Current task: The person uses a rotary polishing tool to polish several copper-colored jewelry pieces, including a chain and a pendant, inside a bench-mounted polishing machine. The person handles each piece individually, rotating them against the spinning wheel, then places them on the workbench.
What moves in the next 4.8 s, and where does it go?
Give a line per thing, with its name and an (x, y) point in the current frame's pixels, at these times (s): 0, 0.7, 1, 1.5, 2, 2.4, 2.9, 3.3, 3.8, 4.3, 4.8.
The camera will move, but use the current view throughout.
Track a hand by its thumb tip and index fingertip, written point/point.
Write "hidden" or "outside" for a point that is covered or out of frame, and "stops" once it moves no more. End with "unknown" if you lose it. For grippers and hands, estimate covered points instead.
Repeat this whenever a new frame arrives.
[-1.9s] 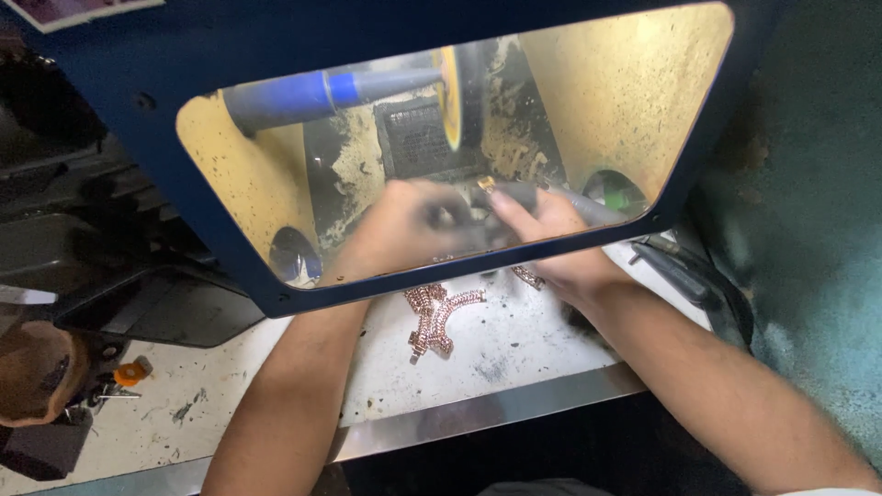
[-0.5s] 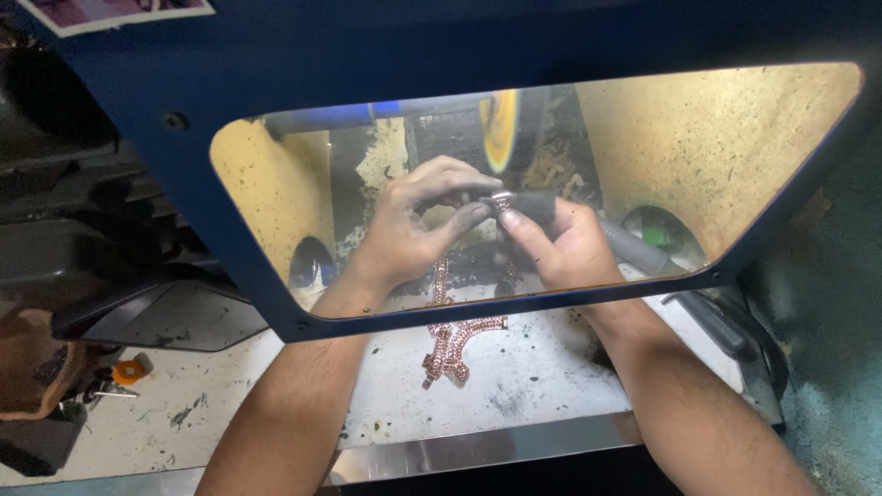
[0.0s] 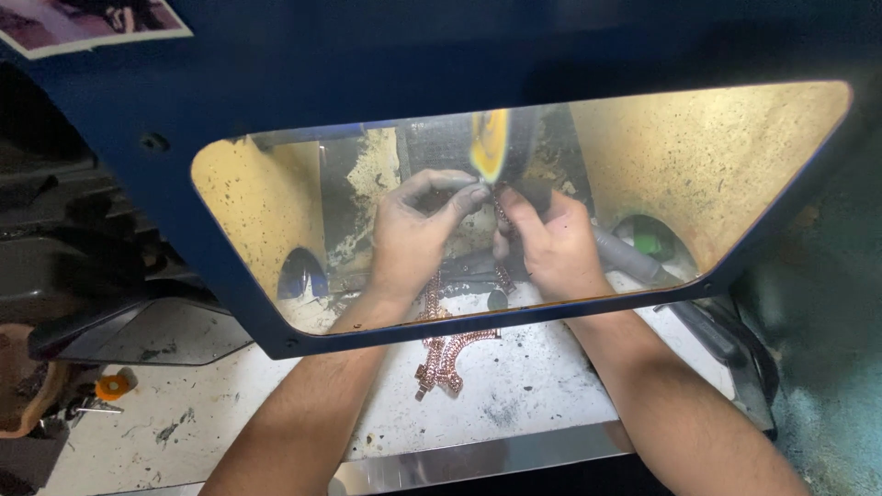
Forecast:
copper chain bracelet: (502, 220) (498, 224) (499, 223) (501, 229) (501, 227) (502, 230) (498, 259) (503, 265) (498, 243) (500, 243) (506, 219)
left hand: (486, 190)/(477, 177) (482, 183)/(475, 172) (487, 184)/(479, 173) (480, 185)/(476, 181) (480, 189)/(477, 178) (479, 182)/(476, 172) (500, 275)/(474, 246) (495, 279)/(473, 252) (490, 235)/(493, 211) (482, 226)/(490, 221) (488, 215)/(490, 195)
right hand: (493, 192)/(482, 221) (497, 196)/(488, 214) (500, 206)/(487, 220) (504, 200)/(490, 223) (503, 211)/(487, 216) (498, 205)/(482, 218) (511, 261)/(496, 266) (516, 262)/(493, 261) (510, 238)/(489, 242) (504, 240)/(494, 263) (505, 219)/(490, 236)

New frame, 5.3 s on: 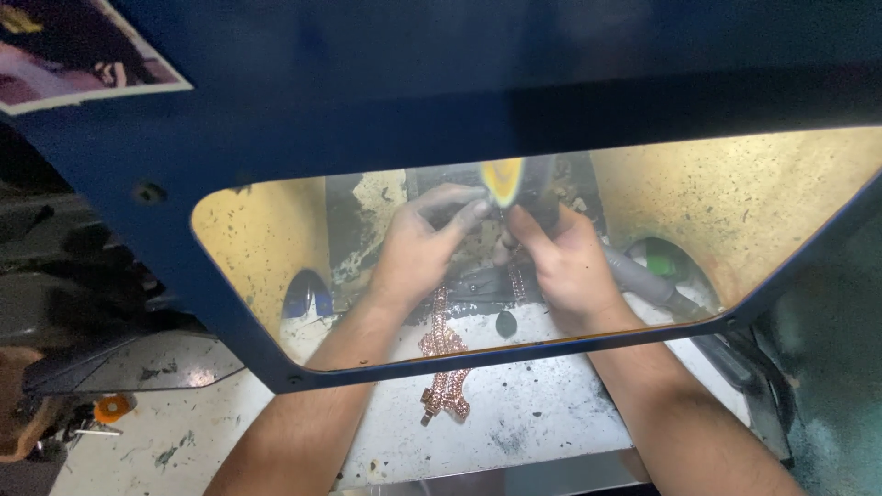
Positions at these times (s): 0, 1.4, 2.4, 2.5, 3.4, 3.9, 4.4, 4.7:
copper chain bracelet: (510, 248) (499, 229) (502, 234) (498, 237) (520, 338) (519, 340) (514, 309) (517, 239)
left hand: (492, 201)/(494, 191) (494, 224)/(496, 204) (491, 202)/(493, 195) (485, 200)/(489, 193) (505, 336)/(513, 311) (506, 342)/(512, 312) (503, 302)/(504, 272) (494, 220)/(499, 201)
right hand: (514, 207)/(503, 242) (492, 231)/(491, 252) (508, 208)/(501, 237) (504, 209)/(496, 237) (536, 342)/(522, 347) (531, 341)/(515, 348) (522, 319)/(505, 315) (508, 233)/(495, 241)

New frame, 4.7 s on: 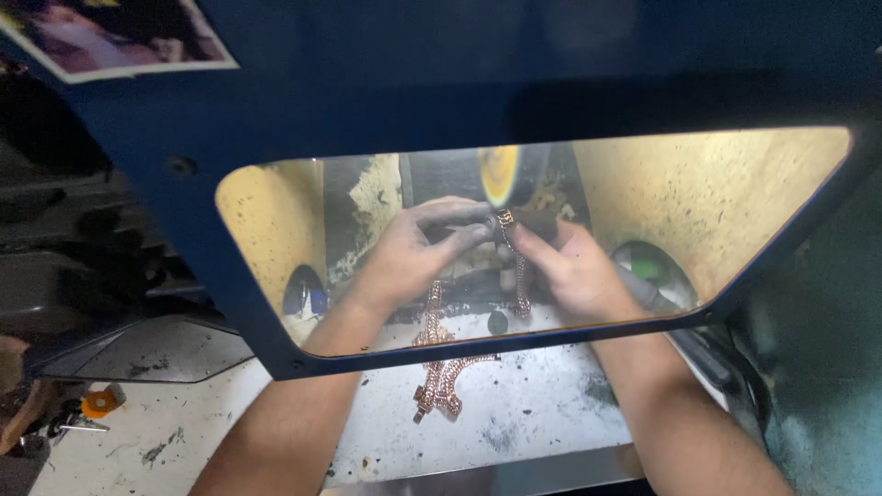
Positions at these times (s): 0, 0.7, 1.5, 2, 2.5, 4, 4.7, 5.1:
copper chain bracelet: (514, 248) (505, 247) (509, 264) (510, 264) (508, 262) (498, 245) (509, 263) (545, 228)
green polishing compound lump: (498, 322) (498, 322) (498, 322) (498, 322) (498, 322) (498, 322) (498, 322) (495, 297)
left hand: (494, 229)/(499, 212) (493, 206)/(493, 201) (504, 269)/(507, 236) (508, 269)/(511, 234) (508, 224)/(510, 216) (480, 229)/(464, 206) (511, 254)/(506, 224) (504, 349)/(519, 307)
right hand: (506, 243)/(493, 251) (513, 216)/(498, 227) (505, 267)/(493, 255) (506, 268)/(494, 255) (505, 230)/(496, 261) (526, 276)/(540, 250) (476, 277)/(505, 289) (536, 238)/(532, 254)

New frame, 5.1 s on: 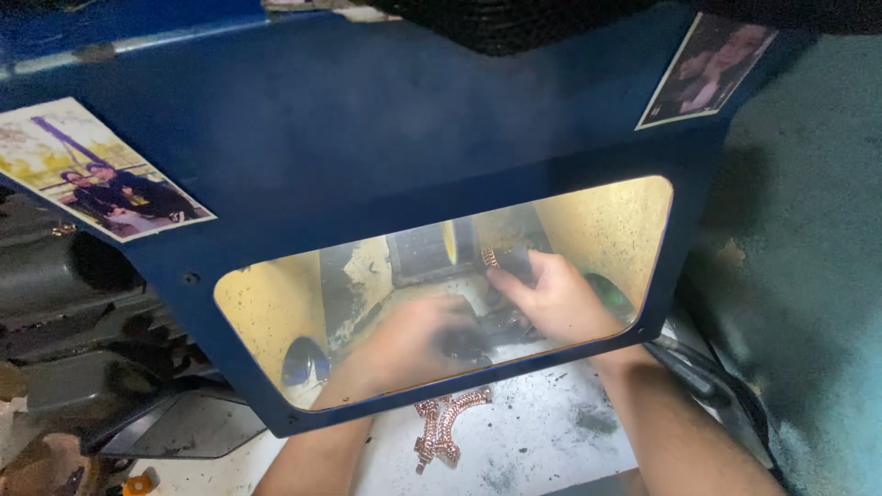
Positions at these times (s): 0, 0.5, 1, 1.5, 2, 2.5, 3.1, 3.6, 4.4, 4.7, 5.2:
copper chain bracelet: (491, 260) (503, 251) (511, 241) (507, 245) (477, 284) (465, 284) (454, 289) (458, 281) (459, 261) stops
green polishing compound lump: (474, 335) (462, 302) (449, 265) (449, 265) hidden hidden hidden hidden hidden hidden hidden
left hand: (475, 372)/(485, 333) (472, 307)/(475, 285) (470, 270)/(430, 277) (466, 272)/(419, 280) (467, 311)/(452, 309) (457, 273)/(455, 272) (453, 267)/(451, 273) (458, 265)/(458, 265) (450, 259)/(440, 246) (447, 258)/(441, 245) (444, 262)/(438, 249)
right hand: (482, 269)/(486, 284) (502, 267)/(510, 284) (503, 252)/(507, 240) (503, 254)/(504, 244) (476, 290)/(469, 285) (457, 294)/(455, 294) (458, 297)/(444, 286) (446, 292)/(440, 293) (461, 264)/(467, 284) (456, 263)/(451, 273) (469, 272)/(468, 268)

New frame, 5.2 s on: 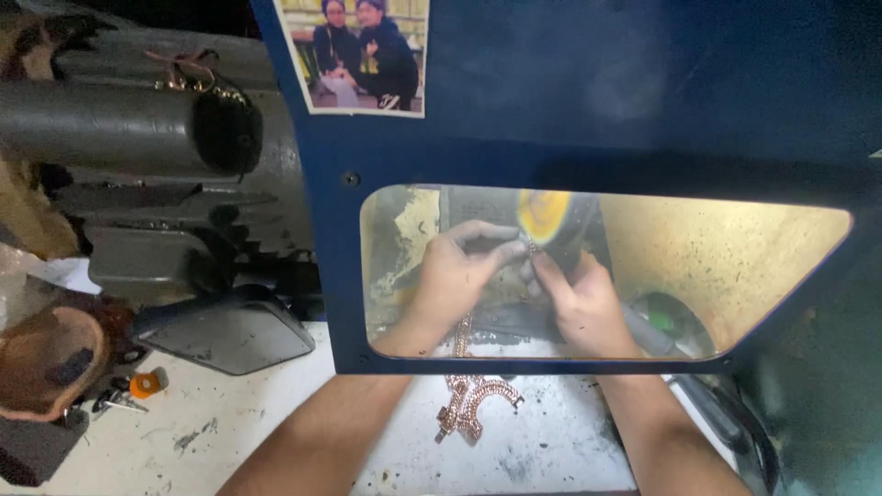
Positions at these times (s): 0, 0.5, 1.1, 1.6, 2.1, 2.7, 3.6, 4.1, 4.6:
left hand: (524, 243)/(514, 227) (527, 244)/(517, 230) (530, 244)/(521, 229) (529, 249)/(520, 235) (534, 247)/(523, 233) (535, 266)/(521, 244) (529, 247)/(516, 231) (529, 241)/(516, 224) (533, 247)/(521, 233)
right hand: (535, 258)/(529, 254) (533, 246)/(519, 265) (533, 252)/(522, 273) (542, 253)/(534, 283) (531, 258)/(527, 277) (532, 265)/(532, 295) (535, 255)/(531, 277) (540, 246)/(524, 253) (537, 251)/(526, 268)

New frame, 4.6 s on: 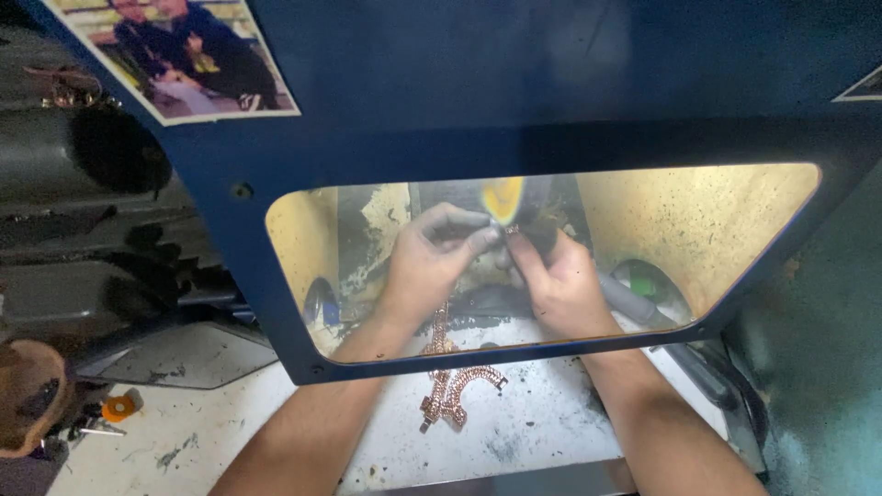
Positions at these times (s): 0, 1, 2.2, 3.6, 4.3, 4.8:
right hand: (509, 234)/(500, 253) (502, 261)/(497, 271) (501, 230)/(502, 257) (509, 259)/(506, 277) (507, 232)/(503, 258) (515, 231)/(502, 248)

